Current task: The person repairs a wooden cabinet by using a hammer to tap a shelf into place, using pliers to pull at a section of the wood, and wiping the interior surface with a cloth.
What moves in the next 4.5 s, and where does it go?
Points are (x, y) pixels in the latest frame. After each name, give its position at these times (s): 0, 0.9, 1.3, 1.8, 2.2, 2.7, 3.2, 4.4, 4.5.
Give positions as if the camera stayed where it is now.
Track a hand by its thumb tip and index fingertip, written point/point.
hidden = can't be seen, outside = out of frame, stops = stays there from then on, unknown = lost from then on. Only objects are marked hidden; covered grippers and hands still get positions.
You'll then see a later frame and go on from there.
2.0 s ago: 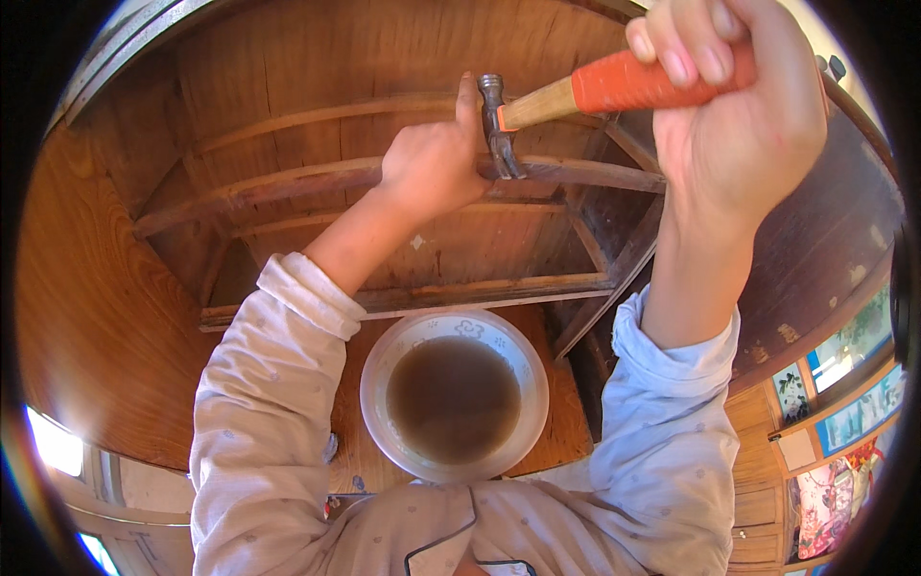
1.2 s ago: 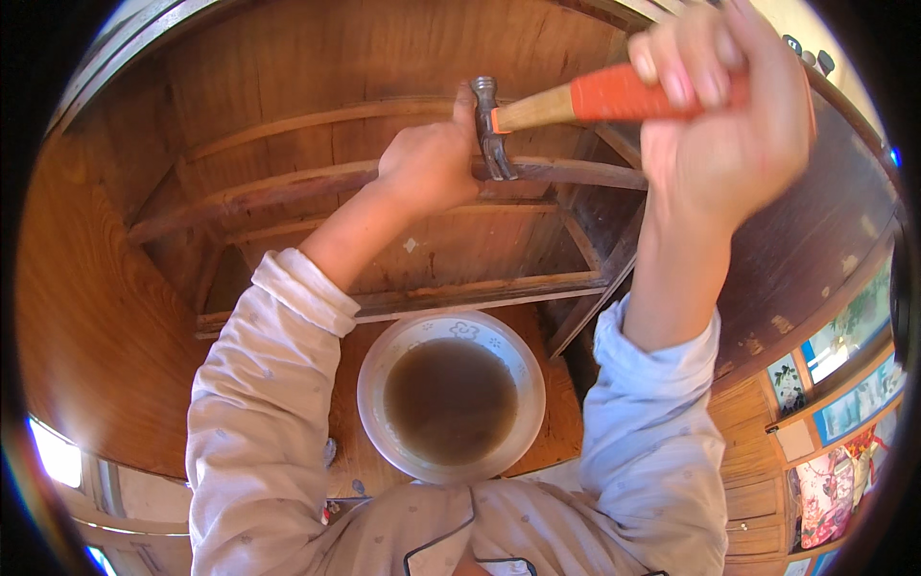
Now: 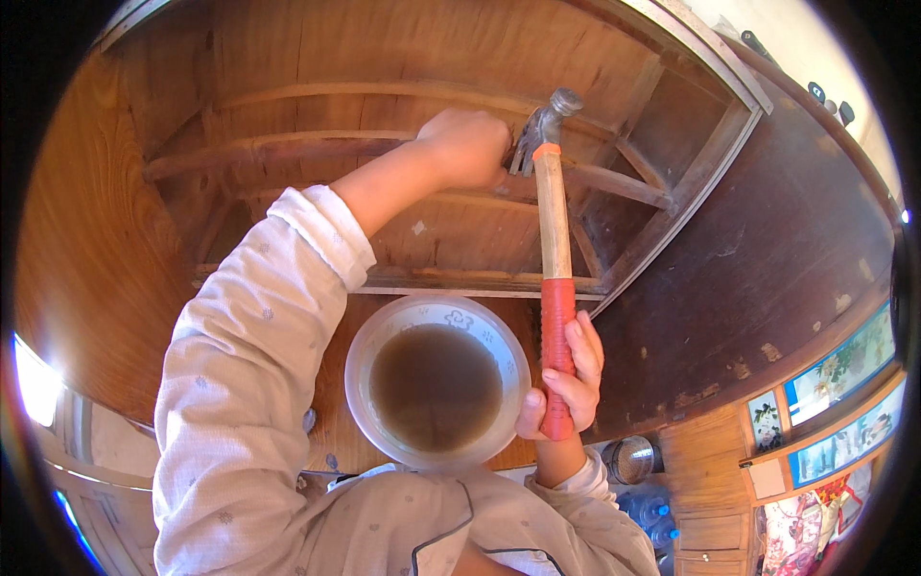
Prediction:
claw hammer with red grip: (557, 266) (668, 242) (690, 295) (687, 151) (653, 124) (642, 91) (647, 119) (645, 176) (646, 158)
left hand: (494, 178)/(483, 164) (489, 174)/(483, 162) (515, 175)/(487, 160) (506, 185)/(483, 152) (501, 180)/(483, 153) (501, 174)/(497, 96) (494, 169)/(498, 113) (500, 170)/(504, 68) (506, 171)/(508, 69)
right hand: (531, 385)/(548, 373) (769, 300)/(754, 288) (804, 322)/(787, 345) (829, 202)/(807, 215) (783, 128)/(759, 150) (758, 28)/(749, 71) (767, 116)/(748, 141) (736, 236)/(719, 216) (704, 165)/(693, 156)

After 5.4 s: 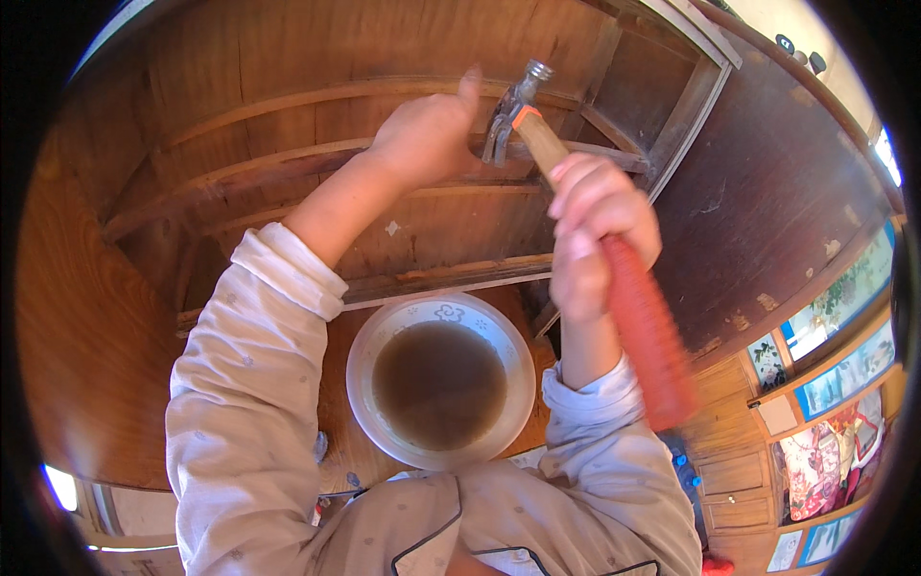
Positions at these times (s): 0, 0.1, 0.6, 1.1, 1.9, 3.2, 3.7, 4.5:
claw hammer with red grip: (583, 202) (577, 215) (648, 130) (689, 276) (664, 341) (588, 391) (590, 442) (368, 565)
left hand: (475, 161)/(472, 69) (471, 160)/(473, 79) (463, 165)/(459, 143) (483, 160)/(461, 146) (472, 141)/(469, 134) (366, 469)/(353, 464) (330, 473)/(326, 466) (340, 546)/(353, 540)
right hand: (571, 228)/(589, 235) (548, 242)/(571, 248) (681, 113)/(668, 132) (759, 290)/(742, 301) (672, 334)/(662, 347) (595, 376)/(588, 377) (607, 438)/(594, 439) outside/(375, 560)

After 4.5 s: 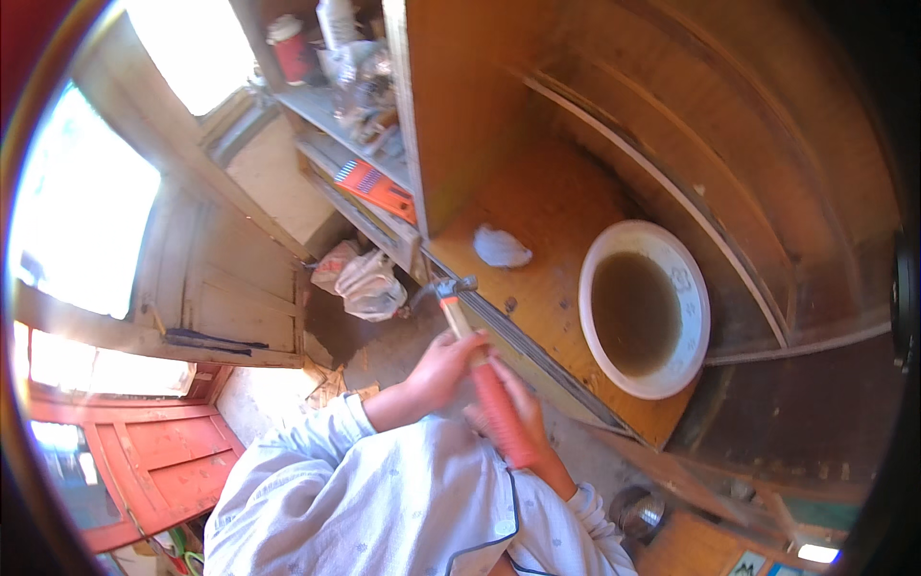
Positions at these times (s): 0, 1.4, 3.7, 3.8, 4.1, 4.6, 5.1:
claw hammer with red grip: (479, 367) (430, 105) (368, 91) stops
white spray bottle: (337, 22) (337, 22) (337, 22) (337, 22) (337, 22) (337, 22) (358, 26)
left hand: (478, 330)/(486, 339) (449, 54)/(453, 49) (383, 96)/(384, 88) (374, 101)/(375, 95) (357, 153)/(354, 135) (385, 143)/(384, 118) (371, 98)/(356, 78)
right hand: (475, 408)/(490, 369) (411, 321)/(423, 318) (392, 312)/(402, 309) (392, 311)/(402, 309) (389, 309)/(400, 304) (399, 314)/(410, 311) (392, 299)/(404, 297)

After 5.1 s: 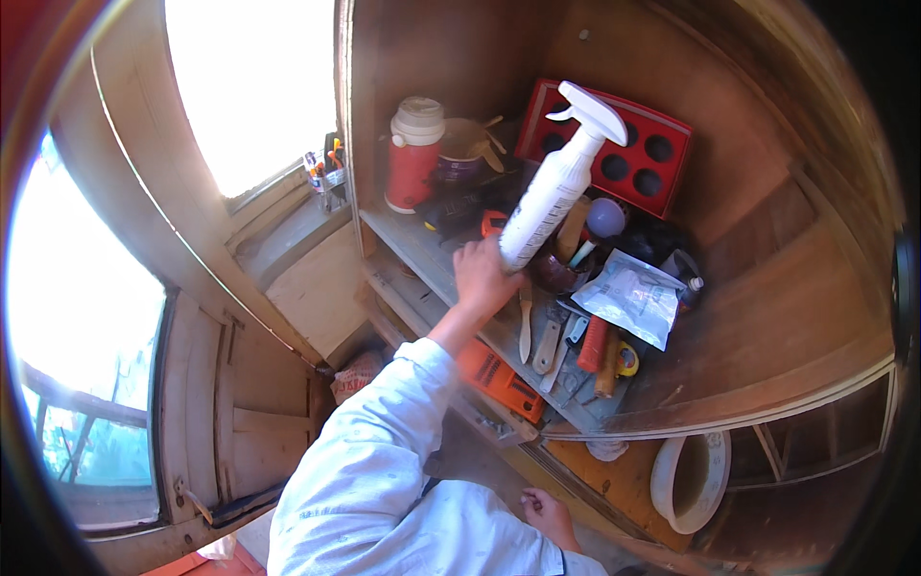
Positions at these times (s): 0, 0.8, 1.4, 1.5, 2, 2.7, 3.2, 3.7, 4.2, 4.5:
orange-handled needle-nose pliers: (337, 156) (337, 156) (337, 156) (337, 156) (337, 156) (337, 156) (337, 156) (321, 152) (287, 178) (566, 470)
white spray bottle: (551, 187) (480, 151) stops
left hand: (517, 276)/(499, 237) (468, 237)/(441, 214) (307, 195)/(297, 190) (319, 186)/(308, 186) (325, 157)/(319, 155) (324, 138)/(319, 140) (328, 132)/(318, 145) (312, 129)/(315, 134) (241, 200)/(245, 203) (512, 515)/(526, 515)
right hand: (523, 501)/(528, 493) (518, 500)/(521, 493) (508, 495)/(511, 487) (511, 495)/(513, 488) (514, 499)/(514, 489) (511, 500)/(512, 491) (508, 498)/(512, 490) (509, 498)/(513, 491) (501, 498)/(497, 491) (580, 496)/(528, 506)

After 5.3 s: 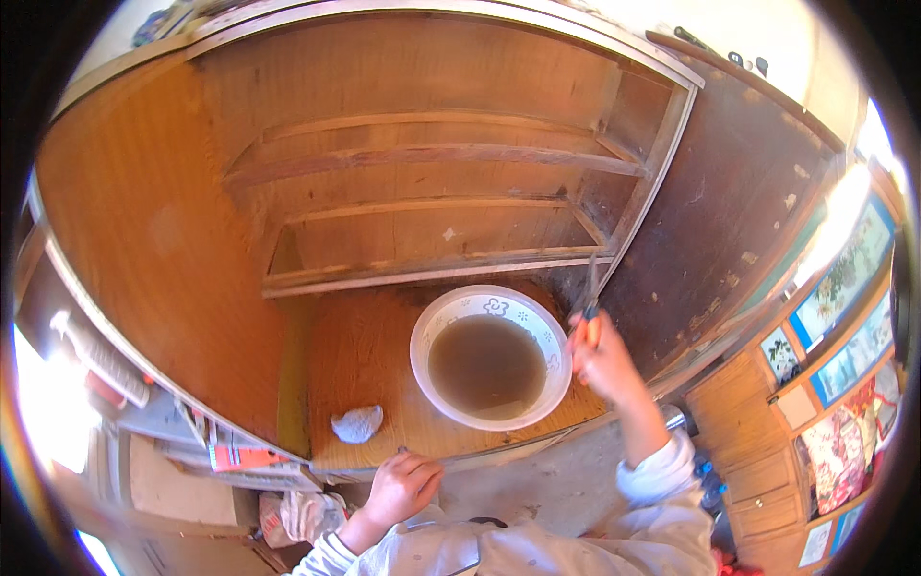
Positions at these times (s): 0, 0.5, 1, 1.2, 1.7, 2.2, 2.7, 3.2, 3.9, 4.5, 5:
orange-handled needle-nose pliers: (591, 310) (574, 181) (573, 181) (572, 178) (568, 171) (558, 165) (572, 164) (567, 174) (547, 222) (591, 187) (567, 167)
left hand: (439, 479)/(441, 472) (436, 405)/(437, 399) (458, 403)/(459, 396) (455, 397)/(457, 389) (457, 395)/(457, 388) (460, 393)/(459, 385) (453, 399)/(453, 391) (449, 399)/(449, 393) (531, 274)/(540, 286) (547, 302)/(546, 284) (505, 334)/(503, 330)
right hand: (575, 337)/(573, 324) (581, 199)/(598, 189) (582, 195)/(596, 189) (580, 195)/(595, 187) (571, 185)/(587, 174) (564, 187)/(576, 180) (576, 190)/(563, 187) (579, 197)/(553, 198) (538, 244)/(512, 237) (582, 208)/(588, 204) (572, 188)/(589, 169)

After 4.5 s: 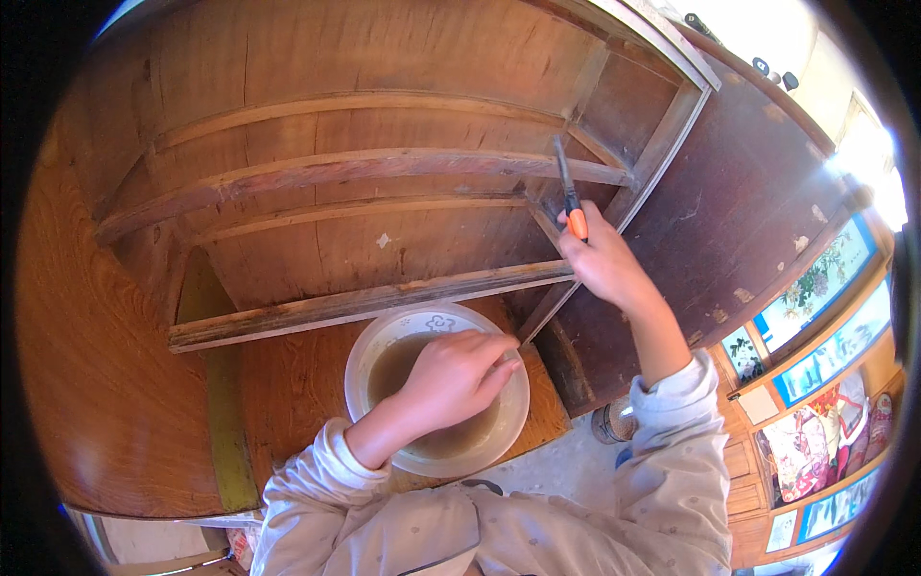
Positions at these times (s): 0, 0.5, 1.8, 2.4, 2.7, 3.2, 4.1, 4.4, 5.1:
orange-handled needle-nose pliers: (571, 202) (542, 173) (531, 172) (534, 168) (535, 171) (541, 168) (530, 174) (538, 174) (519, 294)
left hand: (512, 365)/(512, 343) (459, 398)/(457, 392) (400, 171)/(378, 155) (399, 170)/(379, 150) (401, 171)/(381, 152) (403, 171)/(380, 155) (407, 170)/(382, 155) (405, 170)/(383, 152) (503, 280)/(495, 294)
right hand: (560, 233)/(566, 224) (548, 205)/(572, 180) (548, 210)/(556, 208) (543, 205)/(557, 201) (547, 202)/(565, 186) (556, 205)/(568, 201) (537, 206)/(555, 199) (527, 210)/(541, 215) (521, 326)/(536, 312)

